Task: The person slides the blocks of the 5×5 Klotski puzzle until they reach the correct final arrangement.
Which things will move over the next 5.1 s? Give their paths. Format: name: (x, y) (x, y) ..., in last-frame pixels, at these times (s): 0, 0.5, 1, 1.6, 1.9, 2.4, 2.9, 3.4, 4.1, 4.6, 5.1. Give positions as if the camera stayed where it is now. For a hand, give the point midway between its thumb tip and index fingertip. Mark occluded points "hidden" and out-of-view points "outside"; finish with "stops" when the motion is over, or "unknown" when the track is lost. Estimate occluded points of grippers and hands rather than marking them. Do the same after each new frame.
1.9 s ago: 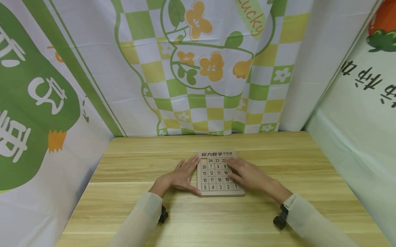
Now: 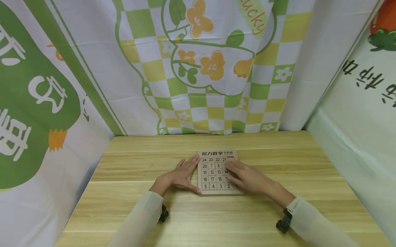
right hand: (229, 171) (234, 179) (238, 189) (238, 188) (235, 182) (233, 184) (221, 191) (212, 194) (210, 195) (219, 194) (220, 193)

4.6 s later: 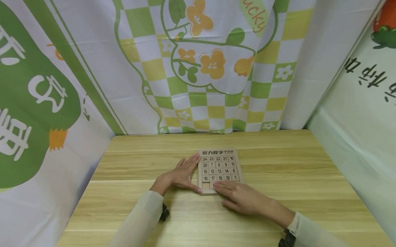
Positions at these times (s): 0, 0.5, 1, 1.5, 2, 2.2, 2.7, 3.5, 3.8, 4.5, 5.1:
right hand: (220, 194) (220, 192) (216, 180) (210, 171) (209, 167) (208, 170) (209, 178) (230, 169) (234, 167) (225, 167) (225, 172)

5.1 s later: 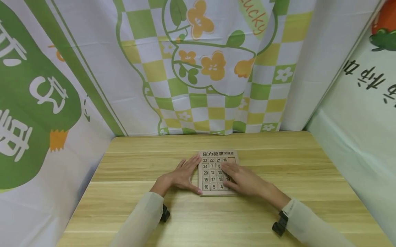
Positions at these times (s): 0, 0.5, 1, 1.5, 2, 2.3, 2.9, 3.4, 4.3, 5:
right hand: (225, 173) (233, 181) (240, 189) (240, 194) (238, 185) (238, 185) (230, 188) (215, 195) (214, 197) (218, 195)

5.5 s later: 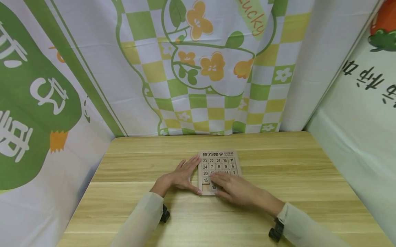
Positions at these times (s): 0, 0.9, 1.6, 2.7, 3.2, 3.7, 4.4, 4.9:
right hand: (215, 183) (209, 170) (208, 178) (217, 176) (230, 170) (235, 167) (227, 167) (228, 168)

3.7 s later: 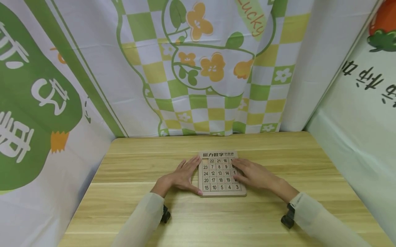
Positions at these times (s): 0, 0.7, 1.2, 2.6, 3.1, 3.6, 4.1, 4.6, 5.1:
wooden tile numbered 3: (237, 187) (237, 187) (237, 187) (236, 186) (236, 182) stops
right hand: (235, 167) (227, 168) (229, 168) (238, 193) (238, 191) (237, 187) (233, 189) (222, 193) (213, 196)

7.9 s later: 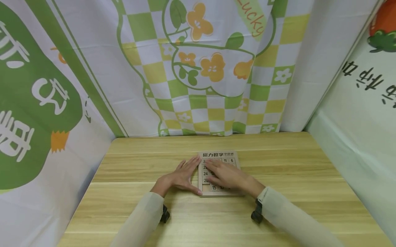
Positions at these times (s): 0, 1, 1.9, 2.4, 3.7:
right hand: (208, 169) (209, 179) (231, 171) (235, 168) (231, 171)

